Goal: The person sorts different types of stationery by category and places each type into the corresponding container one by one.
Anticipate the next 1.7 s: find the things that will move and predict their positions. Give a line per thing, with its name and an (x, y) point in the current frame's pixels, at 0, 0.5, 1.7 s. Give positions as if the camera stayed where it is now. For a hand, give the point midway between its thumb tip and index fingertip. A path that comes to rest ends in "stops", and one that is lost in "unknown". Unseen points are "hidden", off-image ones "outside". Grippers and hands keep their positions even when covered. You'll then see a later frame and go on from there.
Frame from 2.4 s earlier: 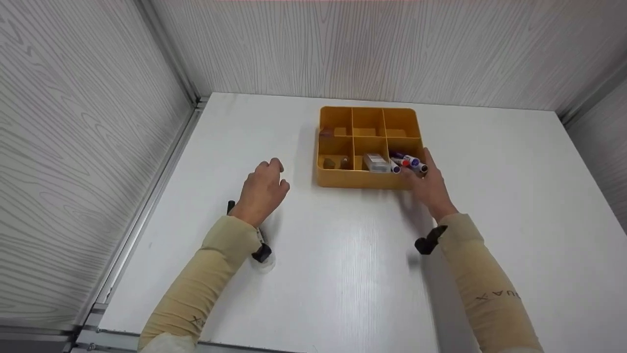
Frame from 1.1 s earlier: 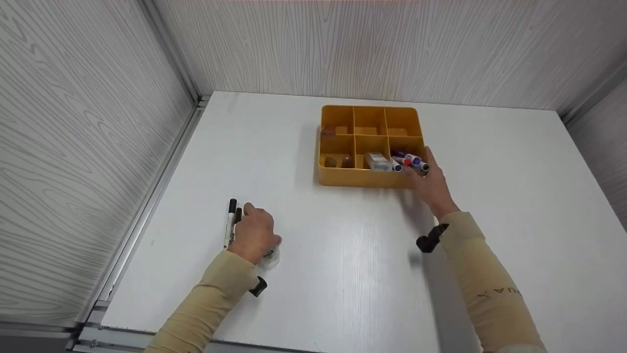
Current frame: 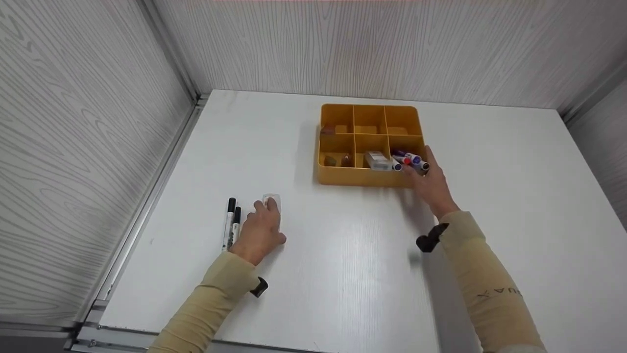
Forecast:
correction tape in clear case: (271, 204) (292, 197) (351, 168)
left hand: (272, 213) (289, 200) (345, 175)

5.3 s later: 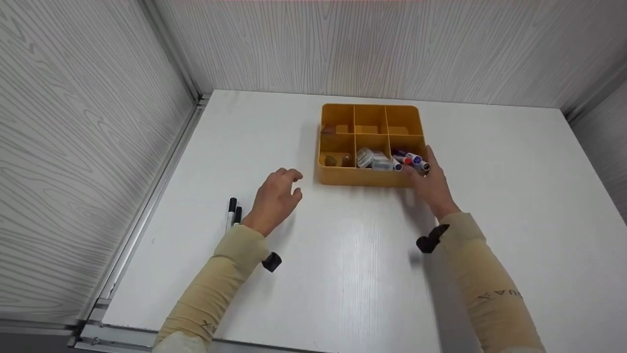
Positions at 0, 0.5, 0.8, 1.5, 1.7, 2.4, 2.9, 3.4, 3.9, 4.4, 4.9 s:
white marker with black cap: (238, 215) (237, 222) (237, 227) (235, 238) (236, 237) (243, 236) (253, 229) (267, 217) (280, 194) (291, 174) (314, 163)
left hand: (297, 179) (267, 190) (253, 194) (229, 222) (232, 224) (239, 227) (250, 219) (265, 209) (276, 196) (287, 178) (307, 166)

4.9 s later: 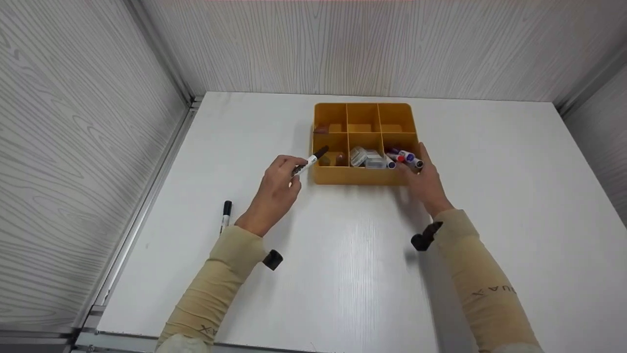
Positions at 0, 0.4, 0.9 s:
white marker with black cap: (307, 163) (325, 159) (357, 150)
left hand: (300, 166) (318, 157) (347, 148)

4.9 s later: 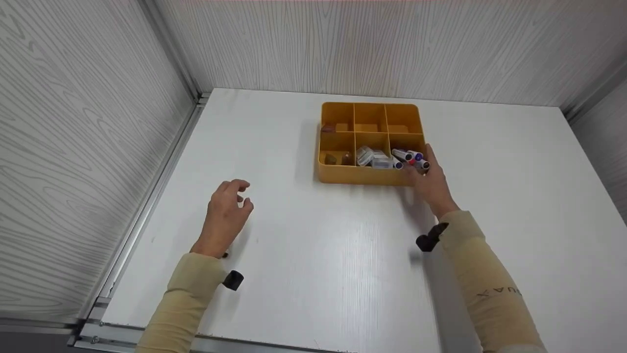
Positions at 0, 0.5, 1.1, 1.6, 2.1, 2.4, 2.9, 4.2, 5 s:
white marker with black cap and end: (230, 222) (230, 222) (232, 226) (239, 222) (253, 210) (260, 204) (279, 193) (352, 150) (390, 145)
left hand: (245, 188) (226, 209) (226, 226) (233, 220) (247, 211) (255, 207) (271, 197) (338, 156) (375, 148)

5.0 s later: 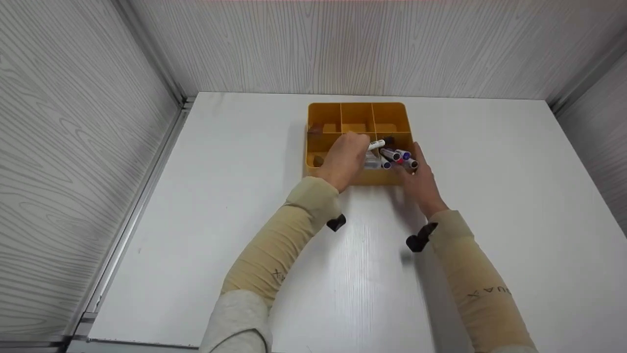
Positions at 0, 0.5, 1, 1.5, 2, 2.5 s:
white marker with black cap and end: (376, 144) (385, 145) hidden hidden hidden (389, 157)
left hand: (362, 148) (378, 143) (393, 142) (400, 154) (399, 154) (376, 152)

